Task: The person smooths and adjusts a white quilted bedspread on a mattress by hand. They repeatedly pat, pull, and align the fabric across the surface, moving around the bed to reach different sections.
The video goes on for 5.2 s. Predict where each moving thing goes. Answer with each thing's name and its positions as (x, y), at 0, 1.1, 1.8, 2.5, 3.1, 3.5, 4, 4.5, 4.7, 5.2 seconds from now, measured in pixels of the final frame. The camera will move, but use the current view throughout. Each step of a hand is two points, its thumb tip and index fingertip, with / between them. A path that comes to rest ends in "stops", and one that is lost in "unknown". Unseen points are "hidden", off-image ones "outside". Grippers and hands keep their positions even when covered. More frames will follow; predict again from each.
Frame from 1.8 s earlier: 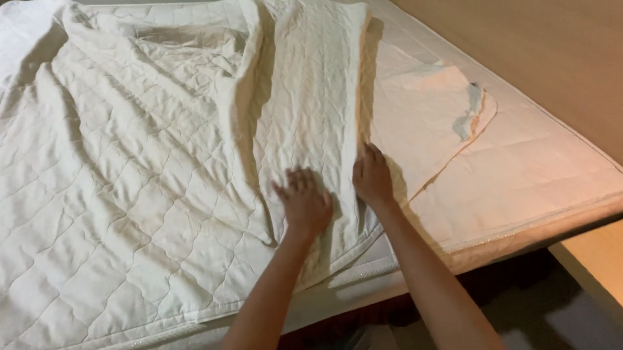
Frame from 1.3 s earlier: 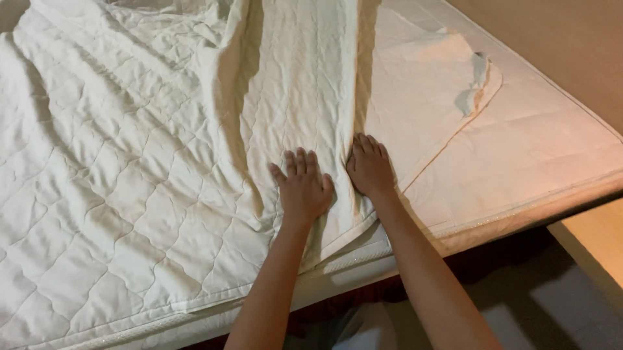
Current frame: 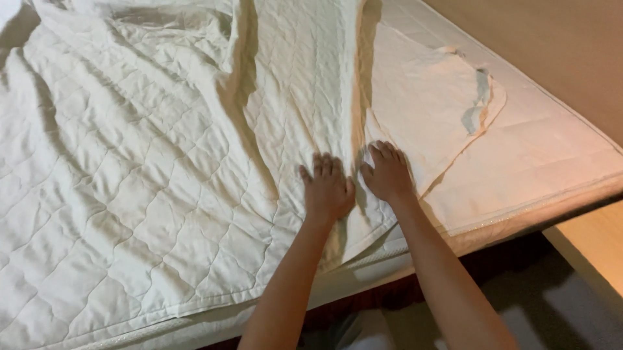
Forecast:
white quilted bedspread: (195, 131) (214, 124) (223, 122) (233, 122) (223, 130) (220, 138) (213, 130) (170, 144) (160, 146) (156, 133)
left hand: (349, 178)/(334, 156) (377, 181)/(362, 155) (375, 181)/(359, 153) (372, 170)/(356, 145) (368, 174)/(352, 148) (368, 169)/(352, 145) (366, 169)/(351, 144) (344, 170)/(329, 143) (316, 180)/(303, 153) (209, 192)/(190, 168)
right hand: (364, 165)/(373, 145) (389, 157)/(398, 139) (392, 160)/(400, 141) (400, 157)/(409, 140) (399, 162)/(409, 144) (399, 158)/(409, 141) (397, 157)/(408, 141) (378, 157)/(387, 137) (358, 149)/(367, 132) (231, 186)/(240, 164)

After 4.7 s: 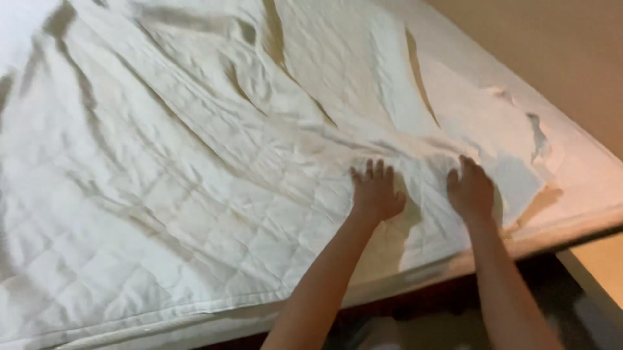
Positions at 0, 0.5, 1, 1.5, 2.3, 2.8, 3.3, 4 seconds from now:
white quilted bedspread: (248, 131) (254, 119) (242, 123) (222, 128) (213, 129) (208, 120) (198, 132) (221, 119)
left hand: (400, 193)/(388, 163) (293, 185)/(278, 158) (301, 192)/(285, 169) (221, 191)/(203, 170) (163, 186)/(141, 170) (158, 201)/(138, 181) (177, 205)/(155, 187) (283, 183)/(268, 159)
right hand: (448, 168)/(459, 153) (312, 183)/(322, 162) (318, 192)/(330, 168) (245, 201)/(253, 176) (215, 200)/(223, 174) (210, 199)/(219, 172) (224, 198)/(231, 172) (316, 172)/(325, 149)

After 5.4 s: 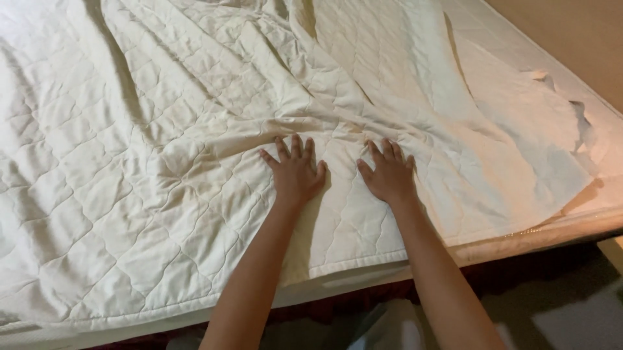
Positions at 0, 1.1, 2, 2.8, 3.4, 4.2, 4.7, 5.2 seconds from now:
white quilted bedspread: (238, 126) (294, 91) (235, 105) (247, 106) (200, 98) stops
left hand: (322, 164)/(306, 138) (425, 159)/(416, 131) (425, 174)/(415, 142) (426, 165)/(411, 135) (427, 85)/(400, 51) outside outside outside
right hand: (359, 163)/(371, 142) (432, 147)/(453, 126) (435, 157)/(454, 136) (440, 146)/(456, 126) (478, 63)/(499, 20) unknown

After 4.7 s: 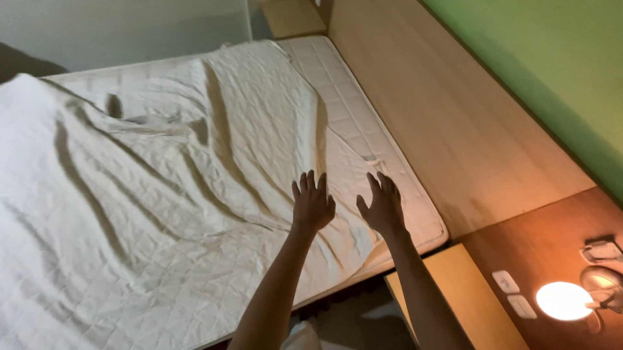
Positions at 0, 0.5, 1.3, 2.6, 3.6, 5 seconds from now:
white quilted bedspread: (165, 199) (165, 199) (165, 199) (260, 141) (252, 137) (260, 147)
left hand: (330, 194)/(320, 169) (349, 179)/(341, 160) (312, 145)/(307, 128) (314, 156)/(315, 141) (297, 140)/(294, 125) (314, 145)/(312, 132)
right hand: (359, 194)/(370, 170) (379, 177)/(387, 158) (330, 147)/(334, 134) (324, 166)/(335, 155) (314, 148)/(326, 135) (332, 152)/(343, 142)

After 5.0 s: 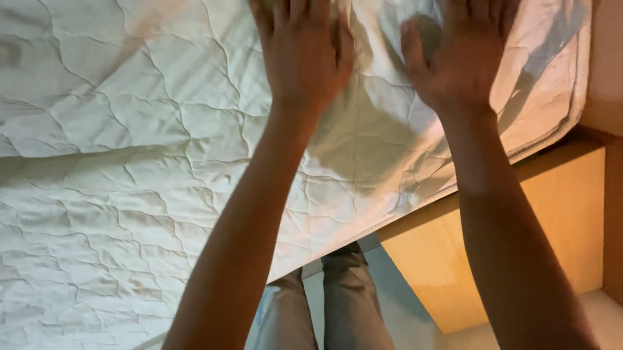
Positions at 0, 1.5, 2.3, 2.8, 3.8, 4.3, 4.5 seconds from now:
white quilted bedspread: (180, 117) (122, 166) stops
left hand: (344, 30)/outside (340, 208)/(310, 174) outside outside outside outside outside
right hand: (417, 35)/outside (417, 155)/(430, 99) outside outside outside outside outside

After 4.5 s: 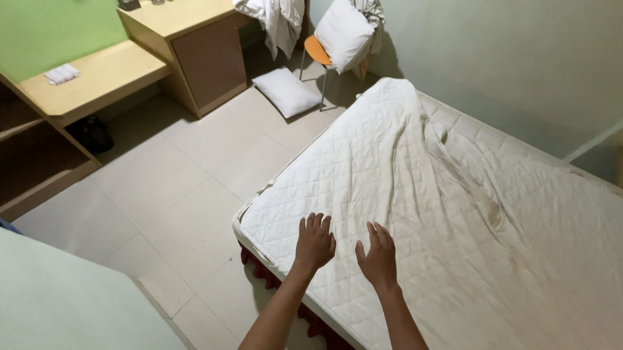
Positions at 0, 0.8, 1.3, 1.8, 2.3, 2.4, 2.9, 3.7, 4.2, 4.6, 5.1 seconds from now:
white quilted bedspread: (438, 233) (438, 233) (438, 233) (337, 194) (317, 205) (321, 206) (335, 222) (333, 228) (334, 230) (336, 224) (337, 222)
left hand: (331, 236)/(327, 217) (276, 210)/(277, 193) (254, 219)/(256, 205) (262, 205)/(264, 188) (270, 207)/(271, 191) (269, 210)/(270, 194) (266, 217)/(270, 200) (276, 221)/(281, 206) (294, 237)/(298, 222) (307, 264)/(317, 249) (327, 269)/(334, 252)
right hand: (359, 243)/(369, 224) (301, 223)/(316, 207) (279, 220)/(292, 208) (281, 213)/(292, 204) (283, 214)/(299, 205) (282, 216)/(300, 207) (279, 220)/(300, 212) (284, 226)/(304, 219) (317, 252)/(333, 249) (339, 270)/(357, 271) (347, 275)/(366, 276)

